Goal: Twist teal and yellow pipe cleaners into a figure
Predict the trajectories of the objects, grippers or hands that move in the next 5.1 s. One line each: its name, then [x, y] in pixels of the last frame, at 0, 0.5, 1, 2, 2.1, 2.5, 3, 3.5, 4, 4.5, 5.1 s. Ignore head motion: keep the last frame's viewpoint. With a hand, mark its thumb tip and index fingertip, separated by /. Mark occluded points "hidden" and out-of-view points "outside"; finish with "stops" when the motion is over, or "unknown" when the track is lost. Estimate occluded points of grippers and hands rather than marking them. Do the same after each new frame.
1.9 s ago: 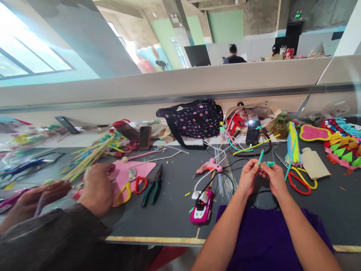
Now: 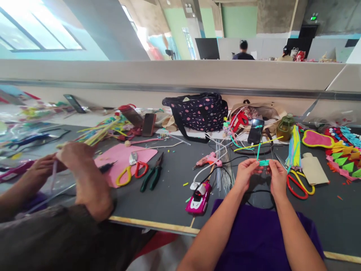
teal pipe cleaner figure with thin wires: [263, 163] [263, 163] [261, 160] [255, 160] [257, 159] [258, 160] [259, 160] [260, 161] [259, 161] [262, 162] [265, 164]
left hand: [259, 163]/[259, 162] [259, 161]/[259, 161] [256, 158]/[257, 159] [257, 161]/[256, 160] [254, 158]/[254, 159] [254, 157]/[254, 158] [257, 158]/[256, 159] [257, 158]/[257, 160] [257, 159]/[257, 161] [257, 159]/[257, 161] [263, 163]/[263, 164]
right hand: [270, 161]/[268, 164] [270, 160]/[266, 162] [267, 158]/[265, 162] [268, 158]/[261, 161] [269, 158]/[262, 160] [264, 161]/[263, 161] [263, 161]/[263, 163] [263, 161]/[263, 163] [265, 161]/[263, 163] [268, 160]/[264, 160] [271, 160]/[270, 158]

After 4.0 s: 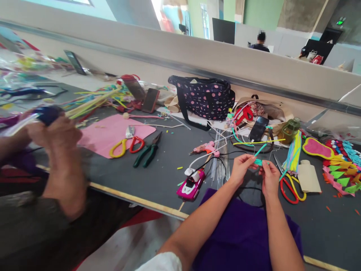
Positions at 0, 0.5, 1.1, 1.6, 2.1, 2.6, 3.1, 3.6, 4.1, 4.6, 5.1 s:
left hand: [257, 158]/[256, 160] [257, 159]/[256, 161] [262, 163]/[261, 165] [260, 163]/[262, 162] [257, 159]/[257, 161] [259, 162]/[256, 166] [259, 163]/[258, 167] [256, 160]/[257, 164] [254, 157]/[255, 162] [256, 159]/[257, 163] [257, 160]/[256, 162]
right hand: [264, 162]/[262, 163] [267, 161]/[263, 160] [271, 162]/[269, 160] [259, 164]/[259, 160] [260, 163]/[262, 161] [262, 163]/[262, 163] [264, 163]/[263, 165] [267, 163]/[265, 165] [262, 163]/[260, 163] stops

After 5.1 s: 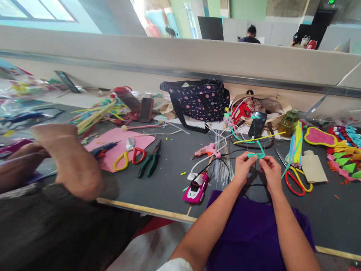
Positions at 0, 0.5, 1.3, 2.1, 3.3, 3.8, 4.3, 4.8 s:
left hand: [258, 157]/[257, 158] [260, 158]/[259, 162] [259, 157]/[258, 158] [262, 159]/[261, 162] [263, 166]/[259, 159] [263, 163]/[258, 158] [263, 162]/[255, 147] [262, 162]/[258, 146]
right hand: [260, 160]/[260, 160] [268, 157]/[267, 157] [265, 158]/[265, 158] [264, 158]/[264, 160] [264, 163]/[267, 167] [266, 162]/[265, 158] [264, 162]/[264, 157] [262, 163]/[261, 153]

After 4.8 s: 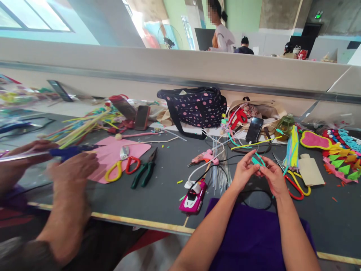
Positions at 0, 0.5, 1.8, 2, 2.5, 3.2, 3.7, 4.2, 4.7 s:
teal pipe cleaner figure with thin wires: [257, 160] [257, 161] [258, 170] [258, 169] [257, 167] [259, 164] stops
left hand: [260, 166]/[256, 150] [260, 165]/[257, 152] [256, 163]/[257, 155] [255, 162]/[256, 160] [251, 159]/[251, 161] [251, 159]/[248, 160] [253, 160]/[255, 160] stops
right hand: [260, 168]/[259, 157] [261, 167]/[259, 159] [259, 169]/[256, 165] [260, 168]/[256, 164] [254, 171]/[254, 166] [255, 166]/[256, 169] [256, 166]/[257, 168] [264, 162]/[262, 160] [264, 163]/[264, 161]

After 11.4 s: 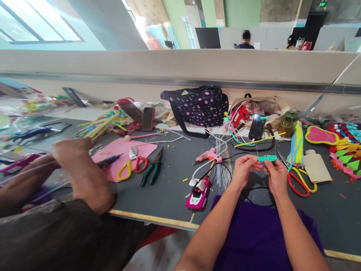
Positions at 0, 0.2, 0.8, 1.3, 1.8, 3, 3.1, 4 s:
teal pipe cleaner figure with thin wires: [267, 158] [267, 158] [266, 159] [266, 160] [268, 161] [268, 164] [267, 164] [266, 172]
left hand: [257, 159]/[258, 159] [258, 159]/[258, 160] [258, 160]/[257, 162] [257, 160]/[257, 161] [260, 161]/[260, 163] [260, 161]/[259, 160] [260, 161]/[259, 161] [260, 167]/[258, 169]
right hand: [265, 161]/[266, 160] [266, 161]/[266, 161] [265, 162]/[265, 161] [265, 161]/[265, 159] [268, 160]/[267, 161] [265, 165]/[261, 164] [265, 166]/[261, 165] [264, 174]/[260, 172]

